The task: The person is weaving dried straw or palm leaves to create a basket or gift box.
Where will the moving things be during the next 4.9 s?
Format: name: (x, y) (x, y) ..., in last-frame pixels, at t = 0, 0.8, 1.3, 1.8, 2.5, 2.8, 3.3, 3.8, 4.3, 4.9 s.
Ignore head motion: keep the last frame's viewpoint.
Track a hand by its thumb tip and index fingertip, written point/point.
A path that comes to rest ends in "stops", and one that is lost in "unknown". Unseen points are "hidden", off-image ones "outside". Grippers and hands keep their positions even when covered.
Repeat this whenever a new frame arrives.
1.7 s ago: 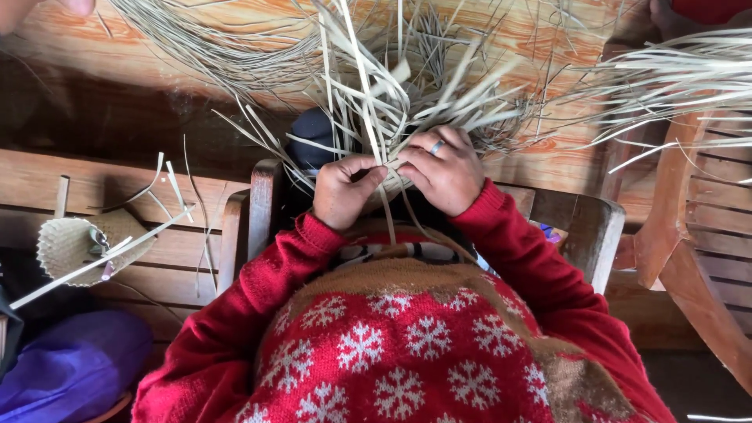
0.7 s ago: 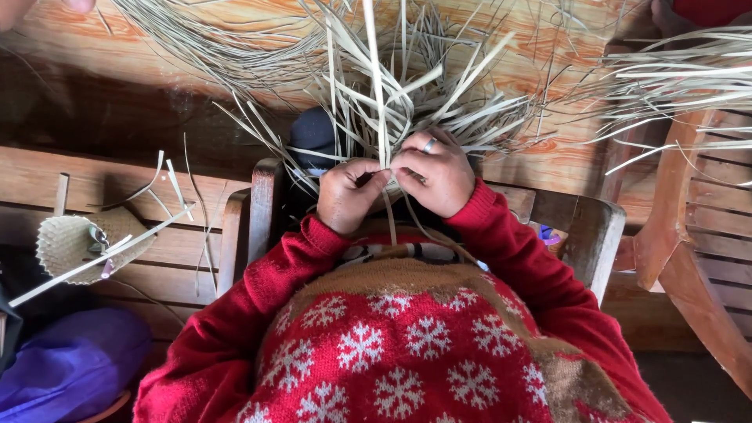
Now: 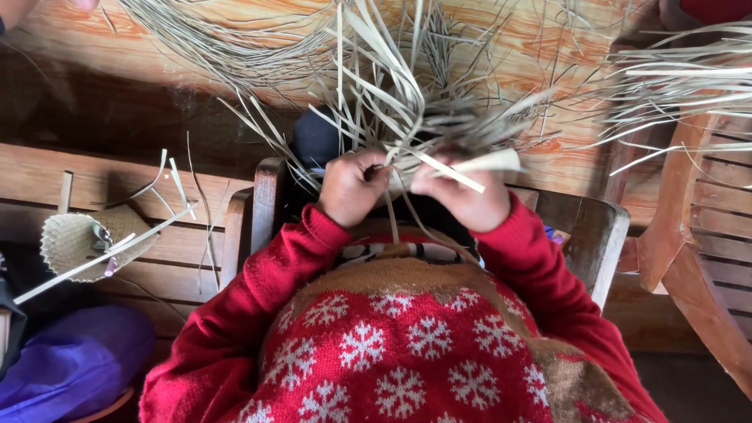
partly woven palm-leaf basket with loose strands: (402, 132) (399, 133) (397, 129) (397, 133) (399, 128) (401, 149) (501, 153) (405, 147) (394, 166) (400, 194)
left hand: (393, 169)/(394, 163) (383, 164)/(384, 160) (384, 165)/(380, 171) (396, 173)/(389, 179) (381, 152)/(373, 158) (389, 163)/(386, 164) (454, 123)/(470, 126) (383, 154)/(384, 151) (410, 183)/(402, 181) (412, 204)/(405, 204)
right hand: (409, 181)/(417, 183) (390, 189)/(390, 188) (407, 186)/(413, 169) (400, 139)/(401, 141) (566, 257)/(534, 263) (371, 232)/(372, 223) (427, 145)/(424, 139) (406, 202)/(409, 199) (387, 218)/(400, 209) (382, 238)/(382, 234)

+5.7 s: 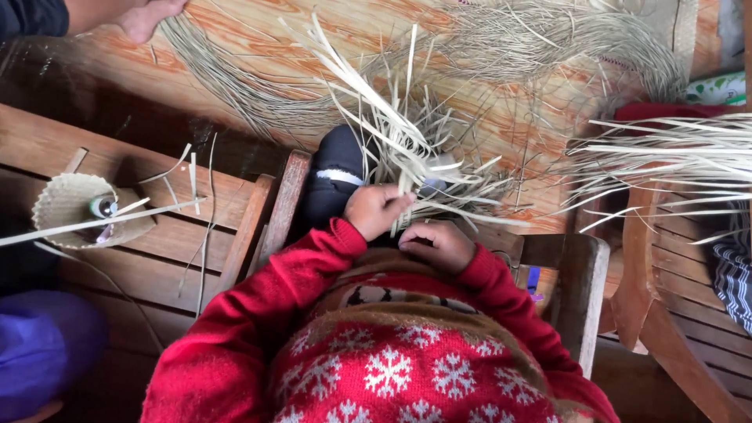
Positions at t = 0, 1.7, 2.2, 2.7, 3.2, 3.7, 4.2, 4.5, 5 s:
partly woven palm-leaf basket with loose strands: (414, 165) (450, 183) (450, 183) (450, 183) (411, 170) (402, 168) (406, 159) stops
left hand: (411, 199)/(401, 208) (326, 403)/(314, 370) (430, 276)/(434, 262) (411, 217)/(396, 197) (409, 198)/(405, 187) (399, 186)/(394, 177) (397, 183)/(396, 174) (402, 183)/(399, 176) (398, 172)/(398, 177)

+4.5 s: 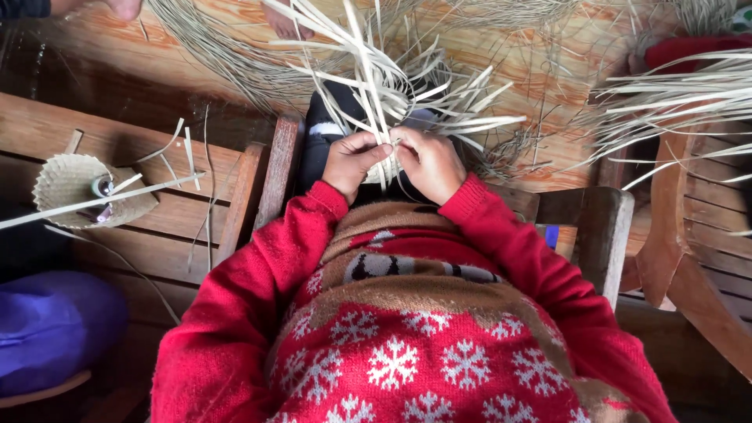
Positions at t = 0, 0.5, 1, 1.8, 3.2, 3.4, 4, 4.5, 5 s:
partly woven palm-leaf basket with loose strands: (388, 118) (390, 117) (389, 124) (385, 127) (381, 138) (380, 134) (372, 135) (377, 133) (364, 130)
left hand: (397, 146)/(394, 139) (393, 134)/(393, 140) (357, 168)/(365, 166) (390, 148)/(387, 158) (376, 171)/(383, 174) (377, 173)/(387, 173) (377, 176)/(376, 185) (371, 174)/(363, 194) (367, 169)/(363, 191)
right hand: (397, 148)/(392, 134) (377, 178)/(376, 178) (366, 201)/(343, 181) (401, 152)/(388, 141) (392, 189)/(391, 187) (381, 198)/(384, 197) (416, 156)/(412, 157) (413, 144)/(413, 134) (385, 168)/(377, 166)

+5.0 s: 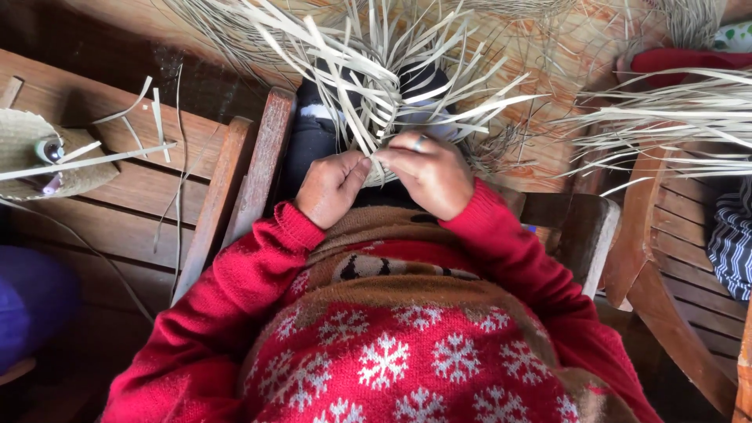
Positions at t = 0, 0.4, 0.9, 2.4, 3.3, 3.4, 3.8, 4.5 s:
left hand: (366, 157)/(360, 181) (367, 164)/(358, 178) (368, 168)/(360, 178) (375, 169)/(376, 157) (375, 164)/(379, 156) (375, 164)/(379, 156) (373, 163)/(378, 159) (372, 162)/(373, 162)
right hand: (387, 159)/(379, 156) (378, 155)/(371, 151) (375, 151)/(371, 152) (376, 146)/(374, 148) (380, 155)/(379, 157) (381, 153)/(379, 156) (394, 158)/(391, 164) (384, 152)/(379, 155)

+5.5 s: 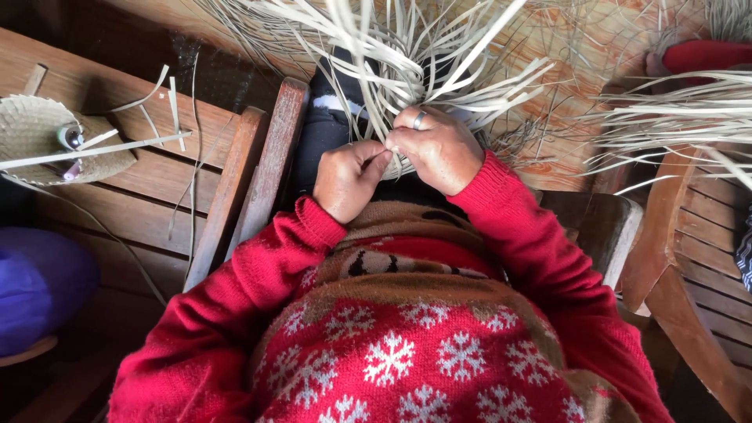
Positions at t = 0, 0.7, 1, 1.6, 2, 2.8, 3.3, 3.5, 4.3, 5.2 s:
partly woven palm-leaf basket with loose strands: (399, 108) (402, 105) (409, 109) (412, 109) (406, 111) (412, 111) (405, 108) (406, 104) (409, 107) (418, 109)
left hand: (389, 155)/(391, 161) (391, 150)/(392, 152) (393, 149)/(397, 150) (395, 144)/(401, 150) (391, 140)/(392, 136) (395, 143)/(399, 149) (396, 137)/(394, 132) (394, 134)/(393, 128) (395, 138)/(399, 139) (392, 135)/(397, 129)
right hand: (389, 142)/(396, 151) (389, 141)/(396, 139) (407, 148)/(414, 151) (413, 168)/(418, 170) (409, 127)/(401, 126) (436, 128)/(434, 128) (415, 122)/(405, 123) (414, 121)/(406, 121) (403, 119)/(403, 119) (418, 152)/(411, 144)

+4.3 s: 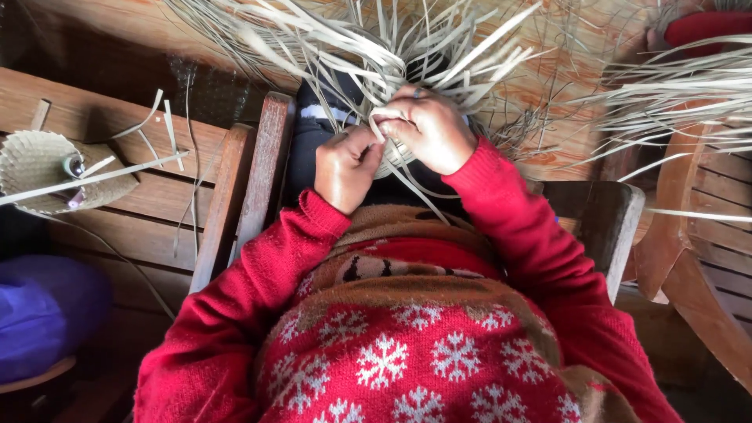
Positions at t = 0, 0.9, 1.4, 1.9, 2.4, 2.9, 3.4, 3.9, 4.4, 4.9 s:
partly woven palm-leaf basket with loose strands: (390, 112) (397, 114) (397, 115) (392, 118) (398, 111) (399, 108) (399, 118) (392, 117) (394, 117) (384, 125)
left hand: (380, 143)/(383, 144) (376, 140)/(380, 135) (379, 142)/(385, 135) (378, 140)/(382, 133) (388, 140)/(386, 137) (389, 138)/(382, 135) (390, 137)/(393, 129) (393, 134)/(385, 129) (376, 142)/(369, 144) (359, 148)/(371, 151)
right hand: (385, 124)/(386, 124) (400, 156)/(392, 149) (403, 126)/(397, 128) (389, 150)/(399, 151) (402, 143)/(399, 137) (397, 110)/(393, 116) (403, 170)/(440, 163) (399, 140)/(391, 120) (353, 210)/(351, 209) (370, 196)/(368, 189)

